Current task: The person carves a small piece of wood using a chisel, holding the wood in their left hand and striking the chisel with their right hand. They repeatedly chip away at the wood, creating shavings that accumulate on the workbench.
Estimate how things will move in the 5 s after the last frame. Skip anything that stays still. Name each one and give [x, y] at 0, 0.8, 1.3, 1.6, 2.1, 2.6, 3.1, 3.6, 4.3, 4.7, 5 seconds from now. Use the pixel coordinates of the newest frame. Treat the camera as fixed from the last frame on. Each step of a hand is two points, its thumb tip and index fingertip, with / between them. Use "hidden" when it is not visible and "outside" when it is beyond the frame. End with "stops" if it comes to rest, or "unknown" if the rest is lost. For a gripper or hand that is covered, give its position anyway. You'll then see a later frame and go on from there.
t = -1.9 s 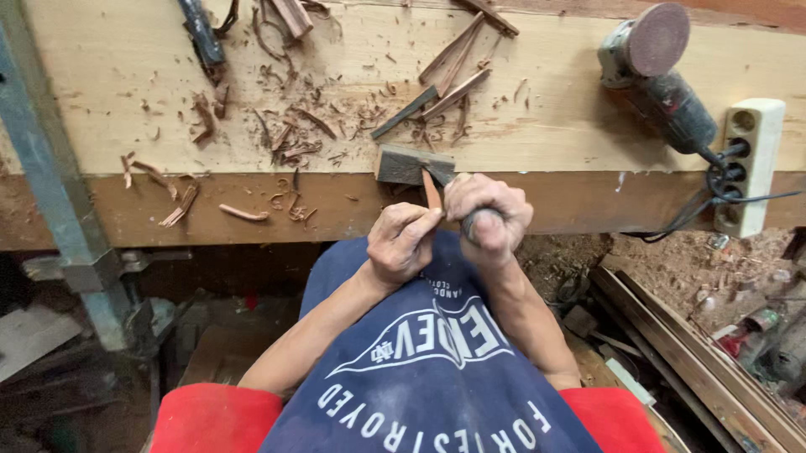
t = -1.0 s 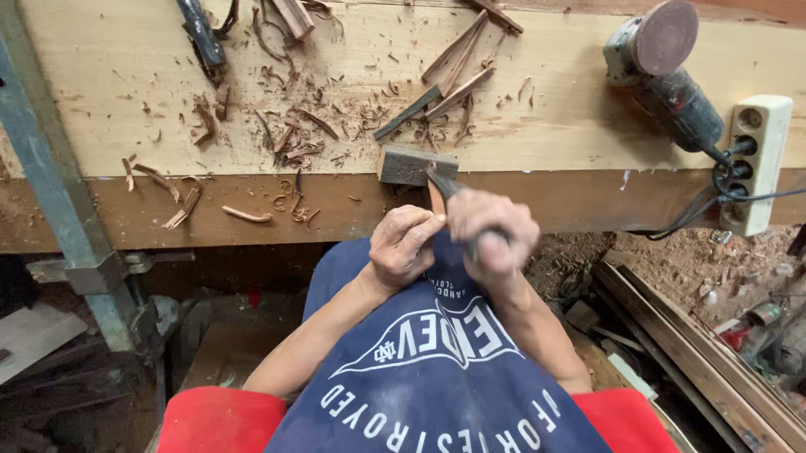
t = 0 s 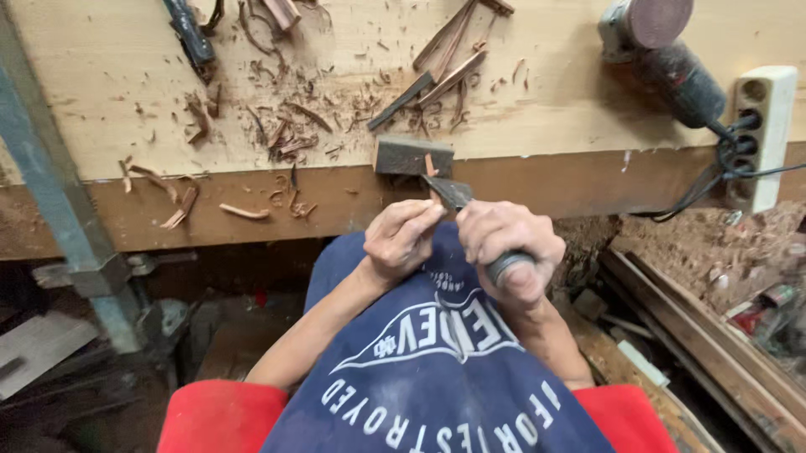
chisel with grey handle: [484, 233] [475, 230] [476, 229] [475, 213] [488, 232] [487, 239] [485, 200] [476, 178] [473, 233] [463, 216] [481, 203]
tapered reddish wooden peg: [433, 186] [440, 187] [440, 187] [438, 189] [436, 181] [435, 183] [440, 187] [426, 191] [427, 195] [427, 189] [411, 180]
left hand: [432, 213]/[437, 208] [440, 210]/[443, 204] [436, 218]/[445, 211] [440, 217]/[444, 213] [436, 216]/[441, 212] [438, 212]/[441, 209] [443, 206]/[446, 207] [437, 220]/[437, 220] [432, 217]/[432, 216] [433, 221]/[435, 216] [419, 216]/[414, 216]
right hand: [519, 286]/[480, 265] [504, 249]/[479, 241] [509, 268]/[480, 254] [507, 241]/[490, 239] [535, 282]/[497, 269] [524, 274]/[484, 255] [504, 214]/[475, 208] [512, 184]/[479, 166] [494, 262]/[466, 255] [486, 262]/[464, 252] [506, 222]/[473, 214]

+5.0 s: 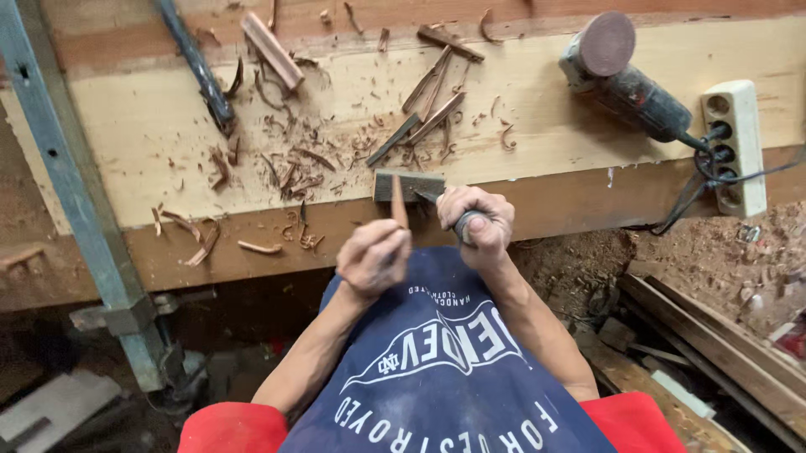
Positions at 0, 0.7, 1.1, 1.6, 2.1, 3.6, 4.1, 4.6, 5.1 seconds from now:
chisel with grey handle: [452, 211] [456, 219] [458, 222] [450, 221] [450, 223] [433, 216] [426, 202] [433, 200] [429, 225]
tapered reddish wooden peg: [399, 206] [428, 67] [421, 80] stops
dark-faced wooden stick: [393, 140] [393, 140] [393, 140] [393, 140] [403, 105] [399, 195] stops
split brown wooden stick: [437, 118] [437, 118] [394, 101] [346, 117] [291, 116] stops
left hand: [406, 234]/[400, 234] [426, 102]/[420, 100] [408, 131]/[376, 64] [349, 120]/[334, 94] [386, 103]/[407, 74] [409, 215]/[405, 214] stops
right hand: [472, 224]/[450, 224] [460, 236]/[443, 229] [465, 239]/[446, 232] [457, 239]/[439, 228] [455, 243]/[439, 232] [518, 243]/[470, 237] [470, 203]/[442, 217] [471, 208]/[444, 214] [466, 250]/[450, 266]

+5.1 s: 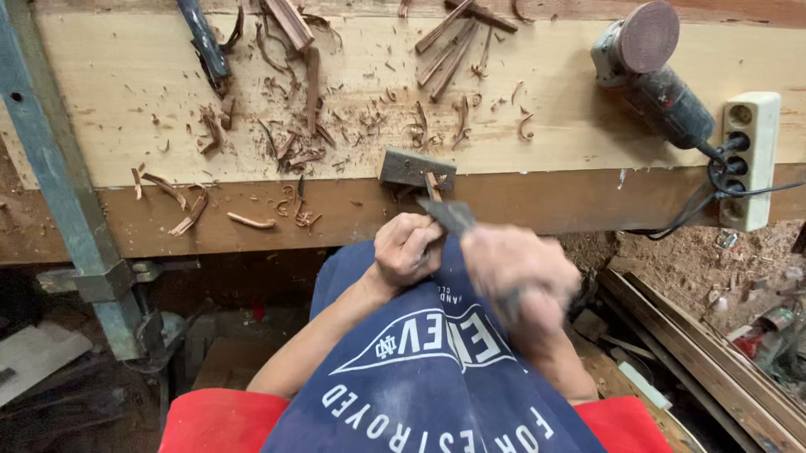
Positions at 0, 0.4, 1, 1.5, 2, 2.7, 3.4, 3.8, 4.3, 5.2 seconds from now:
chisel with grey handle: [484, 254] [485, 221] [478, 245] [482, 237] [483, 242] [497, 201] [531, 244] [525, 279] [494, 240] [494, 241]
left hand: [441, 223]/[440, 225] [445, 228]/[439, 229] [445, 222]/[440, 226] [435, 239]/[448, 227] [430, 233]/[444, 219] [439, 227]/[444, 226] [460, 225]/[449, 223] [453, 228]/[449, 226] stops
right hand: [528, 292]/[499, 299] [529, 235]/[497, 235] [519, 282]/[487, 279] [521, 264]/[490, 261] [518, 273]/[484, 268] [544, 200]/[513, 204] [621, 280]/[568, 270] [589, 307]/[542, 294] [531, 274]/[492, 260] [541, 276]/[509, 273]

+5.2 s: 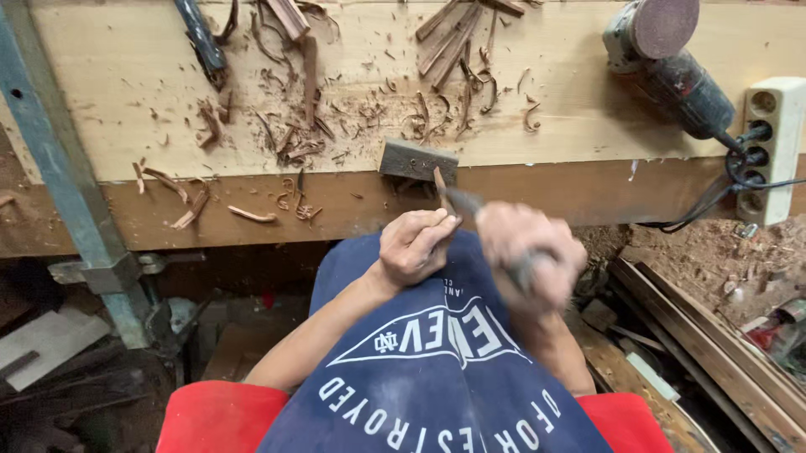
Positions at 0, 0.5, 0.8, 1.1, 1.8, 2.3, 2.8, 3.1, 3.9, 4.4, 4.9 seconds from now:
chisel with grey handle: [494, 235] [499, 228] [490, 232] [499, 227] [483, 200] [514, 252] [483, 203] [494, 239] [484, 228] [509, 264] [504, 254]
left hand: [454, 224]/[451, 221] [451, 224]/[446, 223] [452, 228]/[453, 222] [456, 229]/[458, 224] [451, 217]/[451, 217] [440, 223]/[454, 217] [439, 223]/[453, 218] [438, 235]/[448, 221] [431, 230]/[449, 219] [450, 220]/[451, 218] [446, 219]/[451, 215]
right hand: [541, 272]/[510, 268] [551, 267]/[504, 256] [542, 266]/[498, 253] [543, 261]/[493, 243] [510, 217]/[478, 212] [542, 279]/[511, 274] [505, 212]/[482, 213] [545, 291]/[503, 278] [503, 251]/[481, 244] [546, 316]/[508, 296] [552, 313]/[504, 289]

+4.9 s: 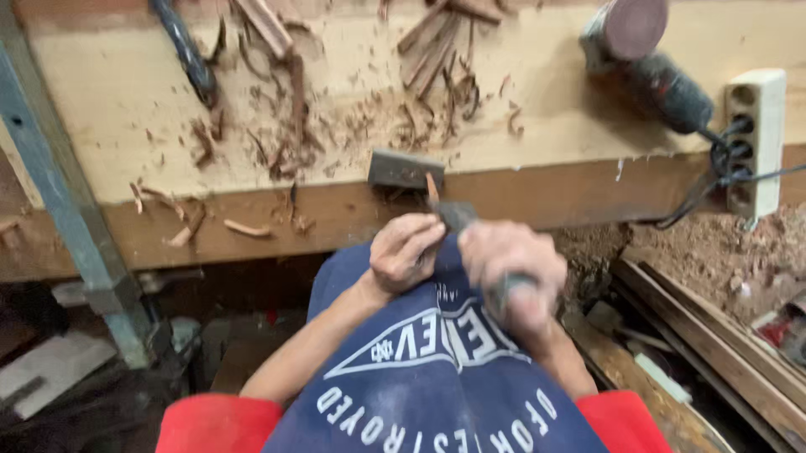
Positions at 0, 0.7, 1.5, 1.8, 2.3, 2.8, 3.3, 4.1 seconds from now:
chisel with grey handle: [486, 258] [471, 244] [477, 234] [480, 241] [469, 242] [448, 246] [454, 225] [467, 218]
dark rectangular wood block: [405, 172] [405, 172] [405, 172] [405, 172] [405, 172] [405, 172] [419, 145] [416, 156]
dark-faced wooden stick: [435, 200] [441, 212] [432, 84] hidden hidden hidden hidden hidden
slim brown wooden peg: [422, 26] [422, 26] [422, 26] [426, 29] [433, 34] [406, 12] [409, 26] [392, 18]
slim reddish wooden peg: [427, 58] [427, 58] [427, 58] [427, 58] [427, 58] [427, 58] [424, 50] [421, 29]
left hand: [437, 230]/[441, 225] [440, 232]/[442, 230] [430, 90]/[417, 73] [465, 70]/outside [422, 71]/[414, 60] [410, 47]/[407, 37] [434, 69]/[404, 44] [448, 82]/[397, 32]
right hand: [531, 310]/[490, 292] [488, 262]/[465, 246] [487, 251]/[462, 237] [483, 258]/[461, 244] [467, 259]/[454, 247] [429, 265]/[431, 248] [448, 233]/[446, 226] [476, 216]/[458, 210]

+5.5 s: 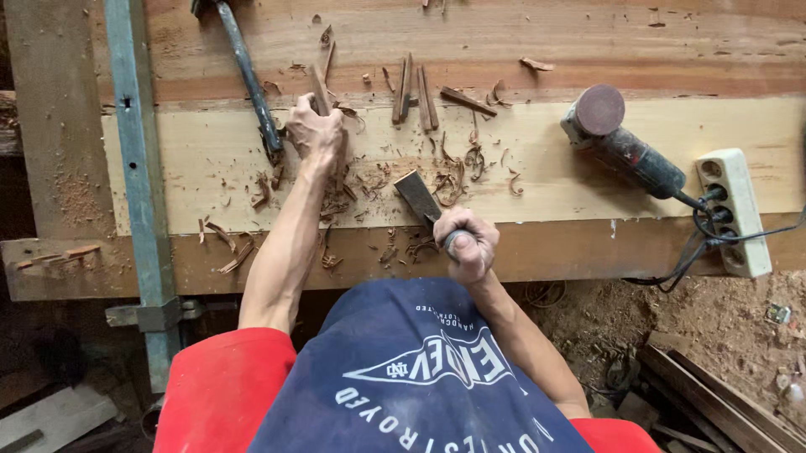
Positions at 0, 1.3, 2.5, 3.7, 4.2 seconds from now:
chisel with grey handle: [448, 234] [453, 255] [468, 228] [482, 236] [477, 234]
split brown wooden stick: hidden hidden [395, 197] [417, 216] [424, 213]
thick pinkish wood offcut: [321, 96] outside hidden hidden hidden
left hand: [328, 96]/[317, 96] outside [379, 185]/[373, 179] [438, 234]/[424, 217] [440, 221]/[430, 214]
right hand: [462, 236]/[445, 231] [469, 251]/[450, 246] [517, 228]/[481, 224] [487, 238]/[509, 228] [471, 227]/[495, 229]

